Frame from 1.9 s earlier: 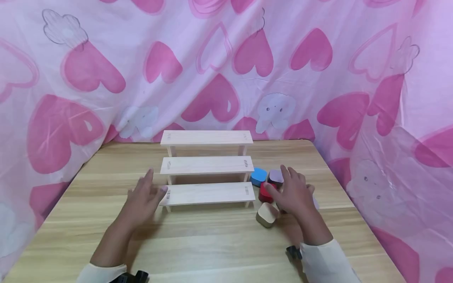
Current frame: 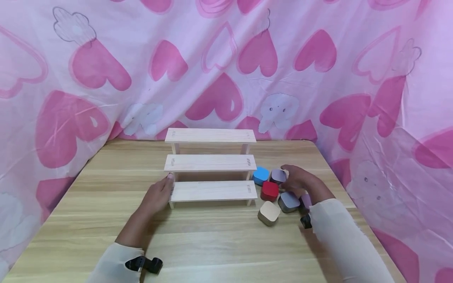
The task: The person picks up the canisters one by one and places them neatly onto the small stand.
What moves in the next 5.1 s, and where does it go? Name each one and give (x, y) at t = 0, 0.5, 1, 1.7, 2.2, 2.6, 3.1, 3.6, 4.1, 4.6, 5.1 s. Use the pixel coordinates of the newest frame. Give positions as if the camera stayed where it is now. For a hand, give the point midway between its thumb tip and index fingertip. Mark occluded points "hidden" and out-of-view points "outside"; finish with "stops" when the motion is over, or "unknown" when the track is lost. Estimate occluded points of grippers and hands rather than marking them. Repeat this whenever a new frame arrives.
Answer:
lavender-gray square tin canister: (278, 177) (278, 177) (279, 177) (278, 177) (279, 177) (280, 176) (284, 166) (279, 162) (270, 160) (253, 152) (234, 139)
right hand: (283, 179) (281, 180) (282, 181) (284, 182) (283, 180) (284, 178) (287, 168) (281, 162) (272, 160) (255, 151) (236, 138)

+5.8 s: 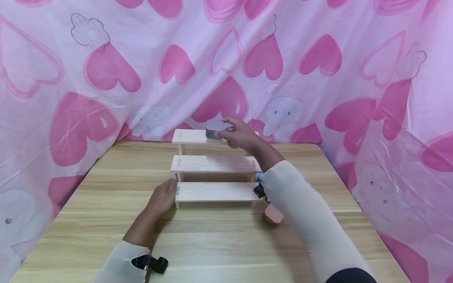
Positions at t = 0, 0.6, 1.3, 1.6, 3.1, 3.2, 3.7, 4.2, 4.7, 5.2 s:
lavender-gray square tin canister: (215, 130) (203, 128) (200, 130) stops
right hand: (215, 128) (203, 128) (199, 128) (199, 130) (222, 121) (226, 122) (239, 134) (256, 152) (277, 172) (301, 189)

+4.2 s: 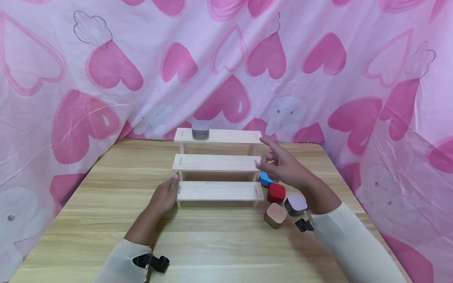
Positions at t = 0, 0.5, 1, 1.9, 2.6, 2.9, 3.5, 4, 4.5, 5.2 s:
lavender-gray square tin canister: (318, 208) (318, 208) (318, 208) (318, 208) (318, 208) (317, 207) (317, 207) (317, 207) (318, 205) (322, 193)
right hand: (258, 151) (279, 171) (303, 189) (322, 203) (323, 209) (322, 211) (321, 211) (320, 212) (323, 208) (326, 199)

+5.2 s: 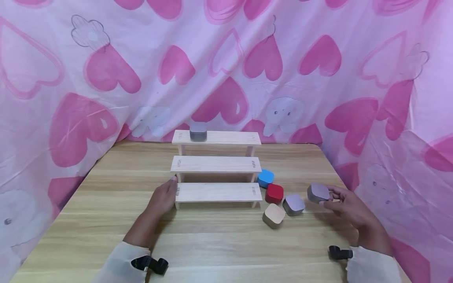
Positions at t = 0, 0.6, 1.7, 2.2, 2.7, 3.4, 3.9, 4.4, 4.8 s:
lavender-gray square tin canister: (319, 193) (321, 182) (289, 154) (270, 144) (251, 137) (239, 131) stops
right hand: (324, 199) (324, 187) (291, 156) (272, 144) (252, 140) (239, 134) (238, 134) (238, 135) (241, 137)

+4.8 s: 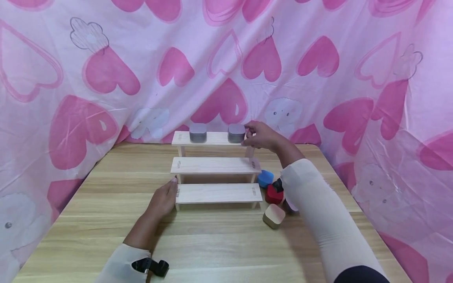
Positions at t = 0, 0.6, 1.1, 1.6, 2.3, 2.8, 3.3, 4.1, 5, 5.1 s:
right hand: (241, 138) (254, 134) (264, 146) (280, 160) (290, 185) (295, 196) (296, 201) (296, 205) stops

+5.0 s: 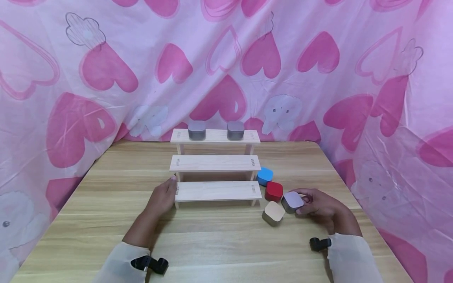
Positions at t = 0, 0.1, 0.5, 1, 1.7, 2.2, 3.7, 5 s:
lavender-gray square tin canister: (292, 202) (292, 202) (295, 200) (299, 189) (295, 176) (281, 168) (217, 159) (196, 158)
right hand: (294, 206) (294, 206) (297, 204) (301, 193) (297, 180) (282, 172) (217, 165) (195, 164)

